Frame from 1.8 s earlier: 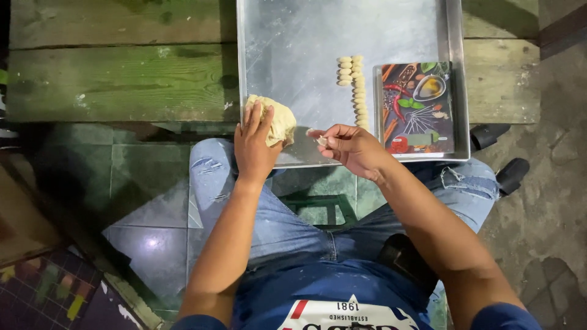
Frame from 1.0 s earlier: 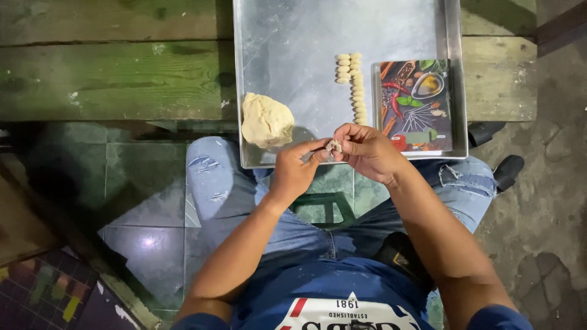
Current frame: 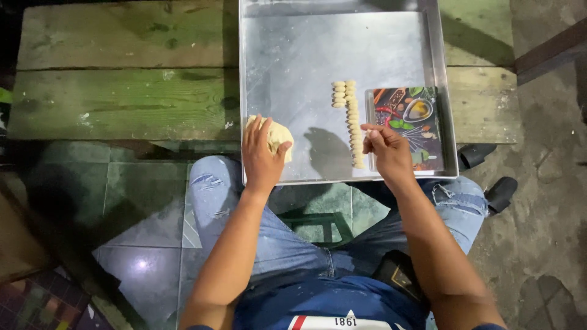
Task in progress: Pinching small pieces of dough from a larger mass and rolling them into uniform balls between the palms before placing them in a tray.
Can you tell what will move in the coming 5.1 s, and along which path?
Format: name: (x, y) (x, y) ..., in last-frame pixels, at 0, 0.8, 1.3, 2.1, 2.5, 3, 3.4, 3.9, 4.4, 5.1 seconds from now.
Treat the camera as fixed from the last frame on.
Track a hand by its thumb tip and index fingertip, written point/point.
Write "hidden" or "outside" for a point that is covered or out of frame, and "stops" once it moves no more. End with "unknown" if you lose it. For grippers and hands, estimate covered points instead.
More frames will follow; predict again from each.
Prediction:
small dough piece: (371, 135) (412, 127) (408, 130) (331, 160) (328, 160) (330, 157) (334, 165) (326, 167) stops
left hand: (291, 142)/(268, 119) (291, 143)/(274, 126) (290, 143)/(274, 125) (333, 167)/(333, 156) (331, 162)/(327, 152) (329, 159)/(331, 150) (332, 162)/(337, 157) (327, 158)/(331, 164) (331, 162)/(336, 164) (332, 160)/(338, 167)
right hand: (373, 132)/(364, 128) (409, 132)/(414, 118) (408, 136)/(417, 127) (327, 160)/(327, 154) (331, 160)/(330, 156) (331, 155)/(326, 161) (328, 157)/(320, 168) (325, 166)/(326, 161) (330, 165)/(324, 162) (333, 164)/(327, 162)

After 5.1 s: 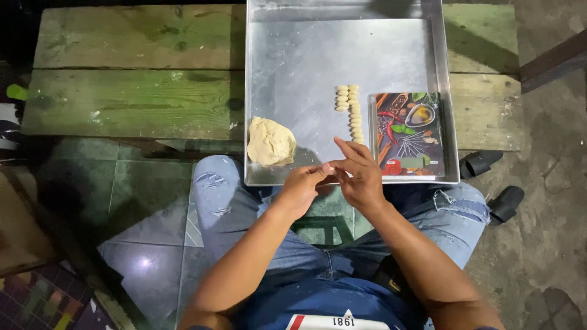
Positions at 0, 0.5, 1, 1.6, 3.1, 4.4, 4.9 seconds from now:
small dough piece: (327, 169) (312, 165) (332, 165) hidden hidden hidden hidden
left hand: (334, 162)/(339, 168) (324, 158)/(328, 162) (346, 174)/(331, 141) (308, 141)/(339, 129) (285, 134)/(346, 129) (294, 132)/(356, 127) (329, 141)/(374, 136)
right hand: (335, 165)/(328, 163) (338, 158)/(336, 137) (336, 158)/(333, 159) (299, 186)/(297, 133) (306, 233)/(304, 151) (314, 205)/(325, 125) (310, 212)/(323, 122)

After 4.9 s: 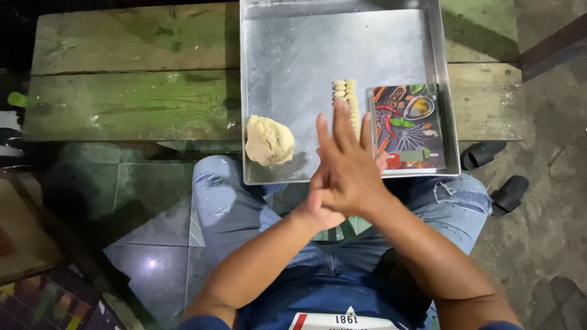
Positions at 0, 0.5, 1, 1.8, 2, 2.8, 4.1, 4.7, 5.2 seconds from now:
left hand: (323, 137)/(369, 131) (296, 129)/(353, 124) (293, 139)/(344, 118) (300, 145)/(344, 131) (274, 128)/(335, 121) (290, 130)/(342, 114) (268, 135)/(332, 115) (287, 142)/(344, 123) (288, 142)/(343, 125)
right hand: (307, 210)/(317, 118) (296, 232)/(306, 137) (282, 255)/(283, 165) (299, 231)/(307, 141) (292, 238)/(296, 143) (289, 250)/(284, 165) (292, 248)/(284, 150) (304, 224)/(320, 127) (293, 253)/(299, 152)

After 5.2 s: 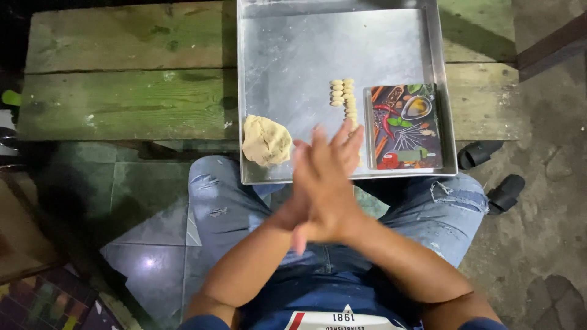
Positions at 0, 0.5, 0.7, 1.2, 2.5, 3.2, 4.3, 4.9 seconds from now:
left hand: (288, 143)/(344, 125) (284, 138)/(328, 105) (318, 186)/(343, 128) (325, 182)/(335, 105) (290, 128)/(330, 116) (282, 130)/(268, 110) (292, 136)/(278, 119) (291, 168)/(272, 121)
right hand: (293, 254)/(300, 153) (305, 273)/(294, 173) (315, 191)/(371, 95) (409, 167)/(375, 94) (311, 175)/(311, 162) (340, 112)/(346, 108) (346, 110)/(348, 109) (294, 143)/(292, 136)

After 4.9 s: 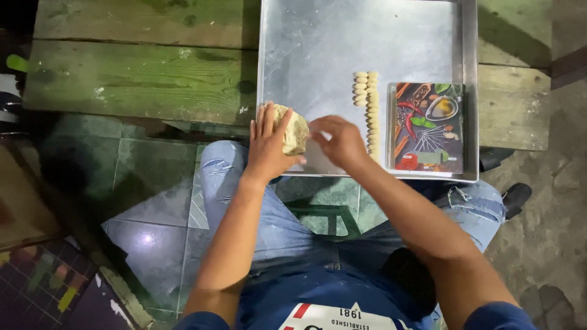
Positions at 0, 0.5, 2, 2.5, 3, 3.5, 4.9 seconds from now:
small dough piece: hidden hidden (332, 156) (334, 157) (333, 159) (401, 130) (430, 131)
left hand: (304, 160)/(289, 109) (274, 145)/(290, 111) (335, 160)/(334, 153) (331, 158)/(332, 151) (330, 160)/(334, 159) (286, 129)/(288, 126) (282, 131)/(280, 117)
right hand: (310, 135)/(308, 128) (291, 148)/(291, 140) (332, 158)/(334, 154) (330, 158)/(335, 149) (327, 163)/(331, 155) (400, 123)/(401, 123) (426, 136)/(437, 131)

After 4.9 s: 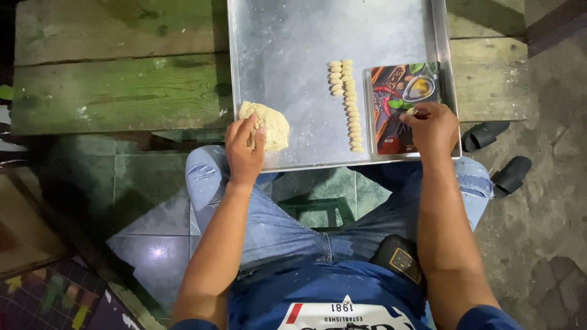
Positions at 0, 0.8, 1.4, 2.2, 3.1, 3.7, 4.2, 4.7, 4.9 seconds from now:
small dough piece: (410, 112) (315, 153) (307, 153) (313, 164) hidden hidden hidden hidden hidden
left hand: (258, 128)/(255, 114) (314, 148)/(315, 136) (311, 145)/(323, 153) (312, 153)/(314, 163) (294, 134)/(311, 126) (289, 128)/(343, 112) (262, 113)/(321, 98) (255, 111)/(321, 102) (278, 115)/(339, 104)
right hand: (407, 117)/(417, 111) (311, 144)/(310, 156) (311, 154)/(305, 144) (305, 166)/(305, 155) (302, 153)/(294, 127) (269, 251)/(252, 156) (283, 238)/(264, 157) (289, 193)/(288, 118) (281, 217)/(275, 126)

